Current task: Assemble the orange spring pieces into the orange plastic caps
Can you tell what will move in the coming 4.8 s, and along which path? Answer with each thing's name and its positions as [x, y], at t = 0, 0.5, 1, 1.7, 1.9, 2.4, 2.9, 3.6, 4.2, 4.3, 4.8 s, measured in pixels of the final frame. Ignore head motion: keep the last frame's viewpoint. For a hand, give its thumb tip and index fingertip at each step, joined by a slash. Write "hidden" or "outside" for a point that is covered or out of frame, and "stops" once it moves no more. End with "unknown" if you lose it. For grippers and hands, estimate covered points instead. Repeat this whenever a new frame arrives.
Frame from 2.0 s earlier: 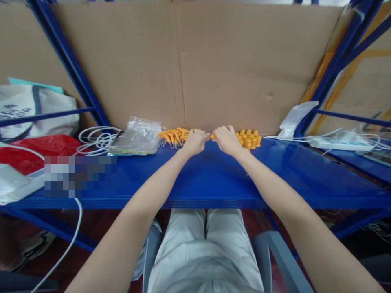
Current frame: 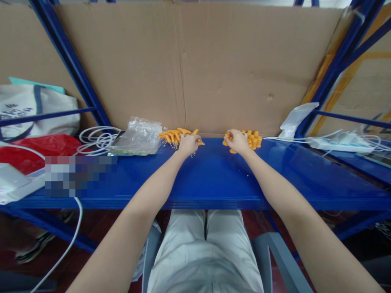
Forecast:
orange T-handle corkscrew: [198, 142] [199, 139] [204, 143] [207, 145] [208, 145] [209, 146] [210, 147] [212, 153] [207, 144] [206, 143] [203, 143]
orange plastic cap: [229, 136] [228, 142] [228, 144] [227, 146] [226, 146] [226, 144] [224, 146] [223, 147] [226, 141] [225, 142] [222, 142]
left hand: [198, 141]/[201, 140] [202, 148]/[202, 140] [203, 145]/[203, 144] [202, 149]/[207, 149] [207, 148]/[211, 147] [205, 151]/[212, 151] [211, 154]/[214, 150] [204, 151]/[214, 148] [203, 145]/[204, 143] [201, 144]/[202, 142] [199, 144]/[199, 142]
right hand: [226, 137]/[225, 134] [228, 143]/[226, 139] [225, 147]/[223, 135] [224, 148]/[222, 142] [224, 148]/[222, 142] [223, 147]/[222, 139] [221, 150]/[223, 144] [220, 149]/[220, 146] [230, 142]/[225, 139] [230, 142]/[224, 140] [225, 144]/[221, 141]

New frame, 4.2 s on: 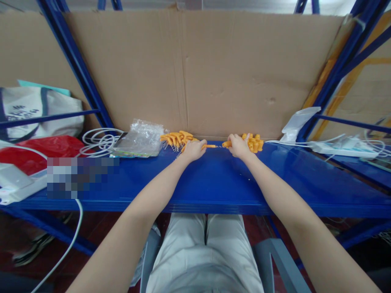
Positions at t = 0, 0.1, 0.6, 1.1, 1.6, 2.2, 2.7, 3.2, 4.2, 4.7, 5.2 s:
orange plastic cap: [227, 144] [227, 145] [224, 145] [220, 145] stops
right hand: [232, 145]/[227, 142] [232, 145]/[226, 143] [227, 146]/[223, 144] [221, 148]/[217, 144] [223, 149]/[220, 142] [220, 140]/[220, 144] [219, 145]/[220, 146] [220, 141]/[221, 150] [217, 148]/[219, 145] [218, 140]/[219, 151] [220, 138]/[218, 150]

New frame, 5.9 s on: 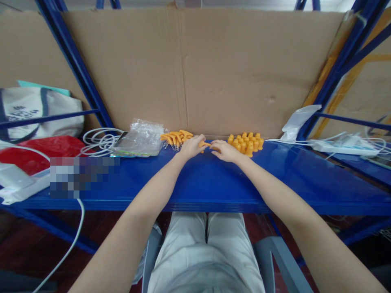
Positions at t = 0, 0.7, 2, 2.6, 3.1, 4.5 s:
orange T-handle corkscrew: [205, 144] [220, 119] [227, 126] [213, 136] [211, 142] [211, 125]
orange plastic cap: [214, 146] [220, 131] [229, 137] [225, 139] [223, 142] [209, 137]
left hand: [205, 146]/[204, 142] [200, 141]/[204, 133] [200, 145]/[206, 140] [200, 145]/[206, 140] [198, 147]/[202, 145] [201, 151]/[203, 151]
right hand: [212, 151]/[207, 150] [221, 131]/[216, 126] [226, 138]/[224, 134] [229, 137]/[225, 136] [228, 146]/[231, 142] [208, 131]/[210, 131]

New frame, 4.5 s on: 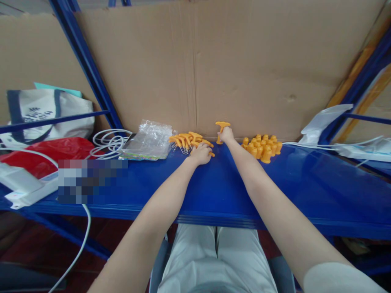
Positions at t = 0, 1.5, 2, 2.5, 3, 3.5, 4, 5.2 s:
orange T-handle corkscrew: [222, 127] [218, 127] [236, 144] stops
orange T-handle corkscrew: hidden hidden [209, 153] [212, 149] [217, 151] [217, 160] [216, 152] [214, 152]
orange plastic cap: hidden hidden hidden hidden [238, 148] [237, 157] [243, 149] [238, 151]
left hand: [211, 154]/[212, 154] [211, 155]/[212, 154] [209, 153]/[213, 154] [212, 151]/[216, 151] [214, 144]/[215, 142] [214, 157]/[214, 160] [210, 154]/[212, 155] [209, 152]/[212, 150]

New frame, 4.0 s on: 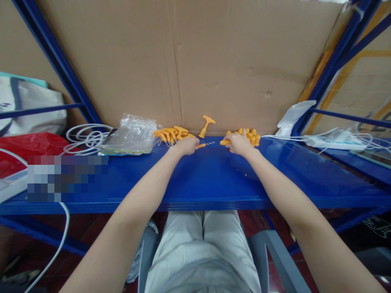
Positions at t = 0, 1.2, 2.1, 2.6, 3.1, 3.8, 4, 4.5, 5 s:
orange plastic cap: [225, 142] [221, 144] [219, 144] [219, 143] [217, 141] [216, 141] [217, 140] [218, 139] [220, 140]
left hand: [194, 148]/[197, 149] [194, 145]/[197, 144] [201, 143]/[204, 142] [201, 143]/[202, 140] [201, 144]/[201, 140] [200, 143]/[200, 140] [201, 142]/[201, 138] [201, 143]/[202, 140] [202, 143]/[203, 141]
right hand: [226, 145]/[222, 141] [220, 146]/[216, 142] [216, 146]/[212, 141] [217, 146]/[214, 137] [218, 138]/[218, 138] [215, 139]/[219, 142] [216, 142]/[220, 139] [215, 142]/[219, 141] [216, 144]/[215, 137]

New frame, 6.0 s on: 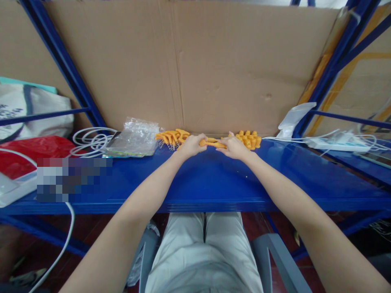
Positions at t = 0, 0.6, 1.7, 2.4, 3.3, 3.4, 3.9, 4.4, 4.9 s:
orange T-handle corkscrew: [206, 143] [207, 142] [209, 145] [207, 143] [207, 134] [206, 134] [205, 139] stops
orange plastic cap: [220, 146] [222, 144] [222, 148] [221, 145] [217, 136] stops
left hand: [204, 146]/[206, 143] [205, 146]/[206, 143] [205, 147]/[208, 141] [204, 145]/[205, 141] [195, 143]/[198, 135] [195, 143]/[198, 136] [195, 145]/[198, 142] [193, 150]/[196, 145] [193, 140]/[196, 139]
right hand: [217, 148]/[217, 148] [219, 146]/[216, 144] [217, 152]/[218, 153] [216, 147]/[214, 144] [218, 139]/[212, 135] [216, 138]/[211, 134] [220, 135]/[215, 135] [227, 137]/[224, 137] [232, 141]/[236, 143]

